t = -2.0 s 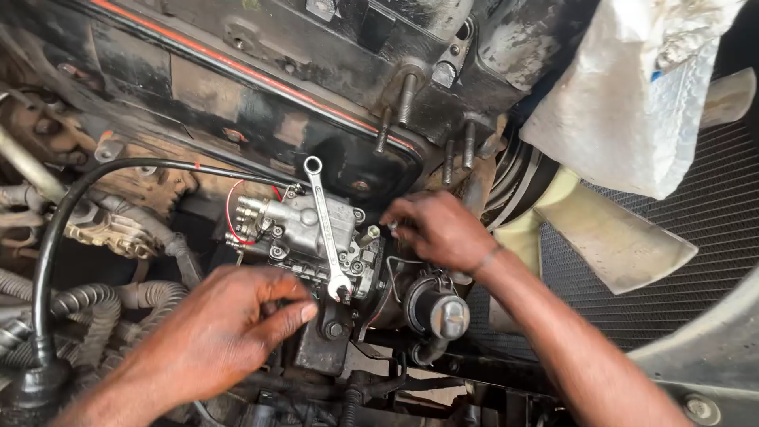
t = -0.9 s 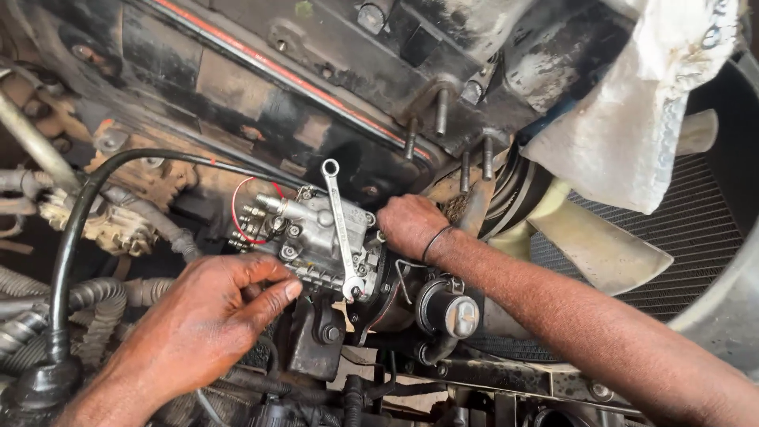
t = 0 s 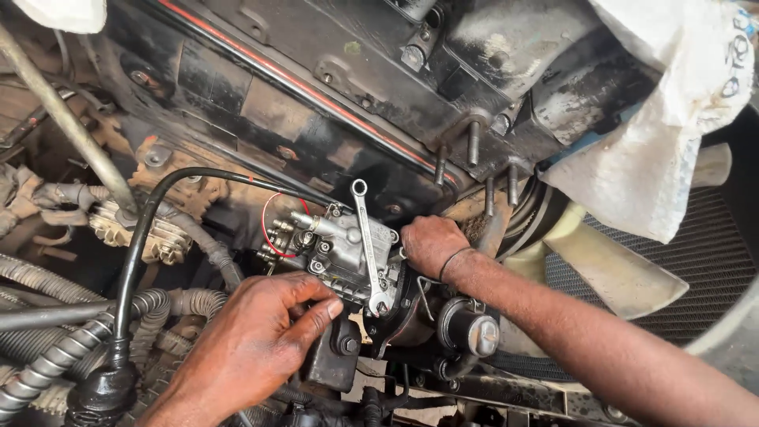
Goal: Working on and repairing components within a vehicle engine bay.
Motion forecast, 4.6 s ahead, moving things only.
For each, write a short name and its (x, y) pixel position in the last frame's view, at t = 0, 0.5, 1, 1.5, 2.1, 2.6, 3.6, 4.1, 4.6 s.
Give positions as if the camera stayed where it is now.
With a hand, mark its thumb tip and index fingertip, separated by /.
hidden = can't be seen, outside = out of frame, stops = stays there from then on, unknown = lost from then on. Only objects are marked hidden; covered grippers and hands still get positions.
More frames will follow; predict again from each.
left hand: (334, 309)/(331, 309) (332, 304)/(325, 303) (336, 304)/(326, 314) (463, 294)/(455, 287) (432, 233)/(416, 229) (450, 239)/(427, 234) (436, 249)/(416, 243) (418, 259)/(415, 239) (430, 247)/(416, 233)
right hand: (412, 252)/(418, 247) (421, 250)/(434, 254) (421, 256)/(405, 248) (435, 265)/(410, 243) (453, 275)/(427, 263) (579, 381)/(563, 354) unknown

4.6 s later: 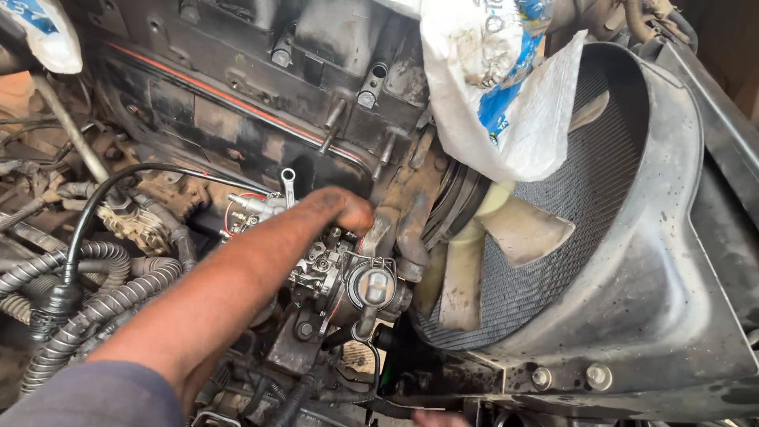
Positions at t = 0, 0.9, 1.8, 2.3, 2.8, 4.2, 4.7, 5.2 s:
left hand: (365, 224)/(361, 216) (384, 202)/(370, 214) (381, 188)/(378, 205) (345, 190)/(328, 201) (132, 345)/(181, 325) (163, 411)/(186, 391) outside/(186, 414) unknown
right hand: (447, 405)/(439, 388) (353, 236)/(341, 222) (347, 236)/(336, 228) (353, 229)/(353, 227) (325, 243)/(327, 227) (358, 251)/(344, 238) stops

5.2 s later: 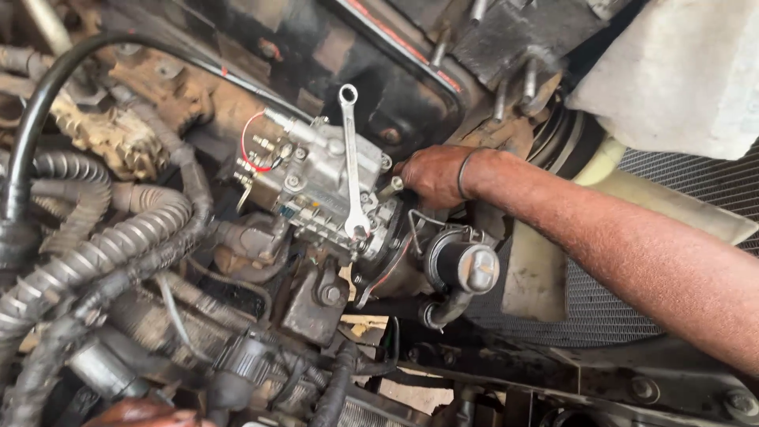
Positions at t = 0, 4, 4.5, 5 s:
right hand: (421, 203)/(392, 184) (427, 197)/(406, 188) (410, 182)/(396, 168) (401, 180)/(393, 162)

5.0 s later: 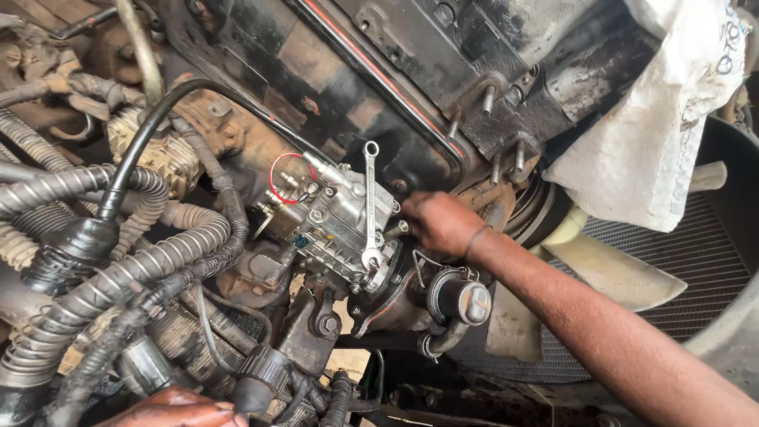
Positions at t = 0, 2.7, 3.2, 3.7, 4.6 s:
right hand: (411, 230)/(405, 214) (400, 234)/(398, 221) (403, 232)/(402, 219) (406, 232)/(407, 220) (407, 231)/(411, 230)

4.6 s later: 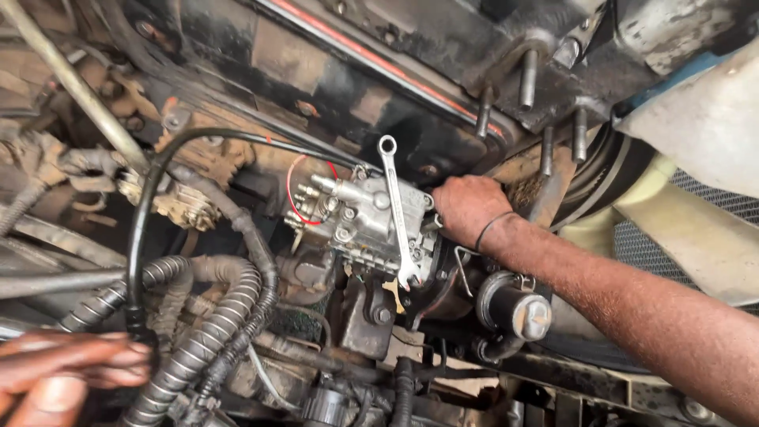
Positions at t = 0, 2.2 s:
left hand: (72, 385)/(124, 353) outside/(23, 259)

